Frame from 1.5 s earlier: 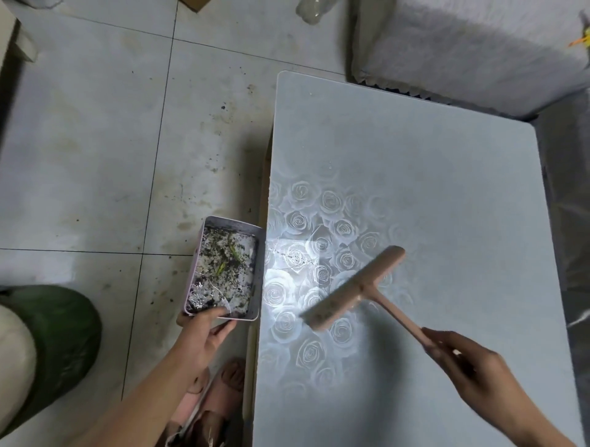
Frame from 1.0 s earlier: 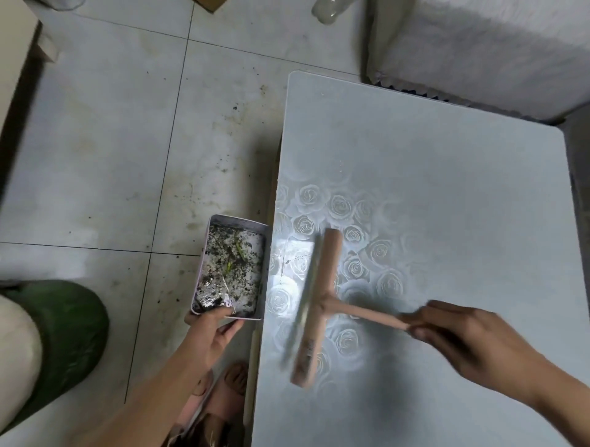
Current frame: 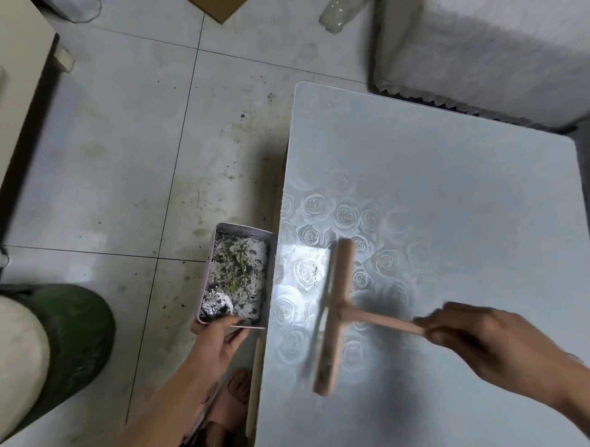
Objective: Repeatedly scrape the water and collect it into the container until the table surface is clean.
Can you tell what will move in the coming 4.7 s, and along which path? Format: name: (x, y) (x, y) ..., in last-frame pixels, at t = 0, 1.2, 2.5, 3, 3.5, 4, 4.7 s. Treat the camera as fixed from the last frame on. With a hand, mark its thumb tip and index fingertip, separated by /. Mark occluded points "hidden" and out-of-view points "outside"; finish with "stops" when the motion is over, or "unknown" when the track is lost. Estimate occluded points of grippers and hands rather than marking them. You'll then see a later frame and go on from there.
pink squeegee with grey grip: (348, 313) (311, 233) (345, 245) (359, 205) (345, 175) (351, 198) outside
lilac rectangular container with debris: (237, 276) (158, 277) (208, 180) (251, 179) (249, 187) (240, 184) (243, 382)
left hand: (241, 318)/(235, 310) (147, 346)/(156, 332) (196, 212)/(200, 216) (252, 212)/(254, 213) (256, 225)/(257, 218) (244, 234)/(250, 219) outside
right hand: (430, 334)/(411, 326) (325, 280)/(317, 274) (406, 308)/(393, 293) (426, 234)/(411, 223) (419, 196)/(395, 177) (382, 274)/(375, 247) outside

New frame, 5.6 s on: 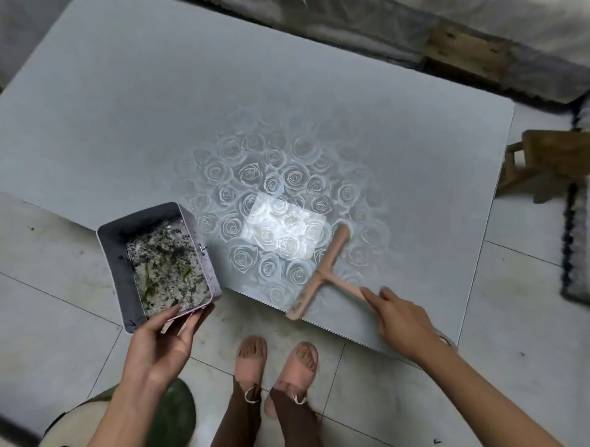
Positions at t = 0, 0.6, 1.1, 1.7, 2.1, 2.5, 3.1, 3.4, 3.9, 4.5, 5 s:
pink squeegee with grey grip: (327, 275) (349, 277) (394, 274) (410, 244) (450, 241) (377, 210) (301, 206) (325, 234) (334, 207) (296, 222) (267, 230)
lilac rectangular container with debris: (160, 267) (174, 275) (200, 248) (284, 232) (302, 249) (277, 259) (220, 275) (181, 295) (166, 319) (198, 305) (200, 306)
left hand: (182, 309)/(196, 293) (190, 315)/(200, 308) (214, 290)/(222, 281) (299, 272)/(307, 264) (323, 288)/(327, 278) (306, 296)/(301, 285) (249, 307)/(250, 298) (210, 324)/(213, 316) (200, 328)/(200, 325) (234, 312)/(230, 308) (235, 312)/(230, 309)
right hand: (382, 313)/(360, 284) (412, 326)/(382, 289) (439, 340)/(432, 314) (456, 279)/(443, 257) (511, 262)/(484, 242) (431, 228)/(408, 214) (337, 218)/(327, 211) (369, 245)/(351, 234) (374, 179)/(362, 181) (339, 192)/(320, 194) (307, 202)/(289, 204)

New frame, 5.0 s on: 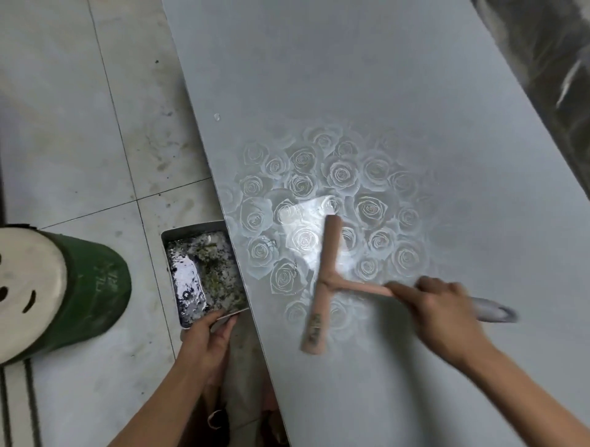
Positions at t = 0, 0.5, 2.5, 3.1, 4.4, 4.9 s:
pink squeegee with grey grip: (334, 281) (285, 268) (282, 169) (207, 118) (191, 120) (212, 108)
lilac rectangular container with debris: (205, 274) (206, 275) (185, 196) (176, 156) (173, 157) (174, 152)
left hand: (226, 312)/(225, 307) (228, 315)/(225, 309) (191, 232)/(196, 227) (195, 188)/(195, 182) (191, 192)/(191, 185) (190, 186)/(187, 178)
right hand: (404, 304)/(383, 283) (350, 269)/(331, 254) (337, 174)/(324, 170) (252, 94)/(242, 98) (247, 120)/(241, 113) (264, 97)/(256, 99)

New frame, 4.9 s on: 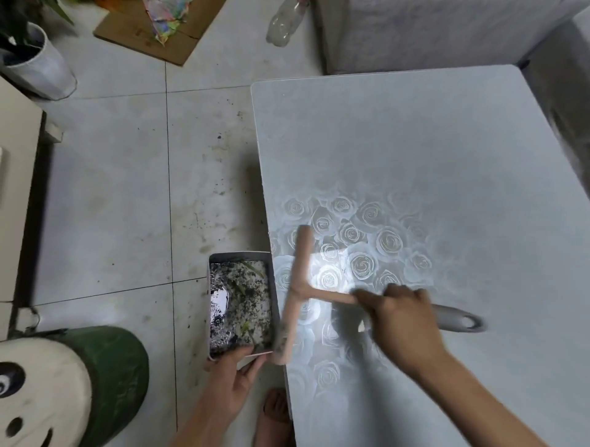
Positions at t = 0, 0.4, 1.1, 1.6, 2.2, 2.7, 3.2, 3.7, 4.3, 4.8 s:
pink squeegee with grey grip: (303, 291) (360, 308) (274, 271) (263, 264) (271, 307) (264, 349) outside outside outside outside
lilac rectangular container with debris: (242, 305) (244, 311) (245, 317) (244, 309) (243, 338) (172, 375) outside outside outside outside
left hand: (255, 352)/(254, 345) (257, 360)/(260, 353) (257, 362)/(255, 354) (259, 353)/(264, 344) (256, 384)/(253, 373) (198, 432)/(196, 413) outside outside outside outside
right hand: (370, 303)/(354, 289) (434, 334)/(416, 323) (328, 286)/(319, 279) (319, 283)/(307, 275) (323, 344)/(315, 334) (330, 443)/(313, 425) outside outside outside outside

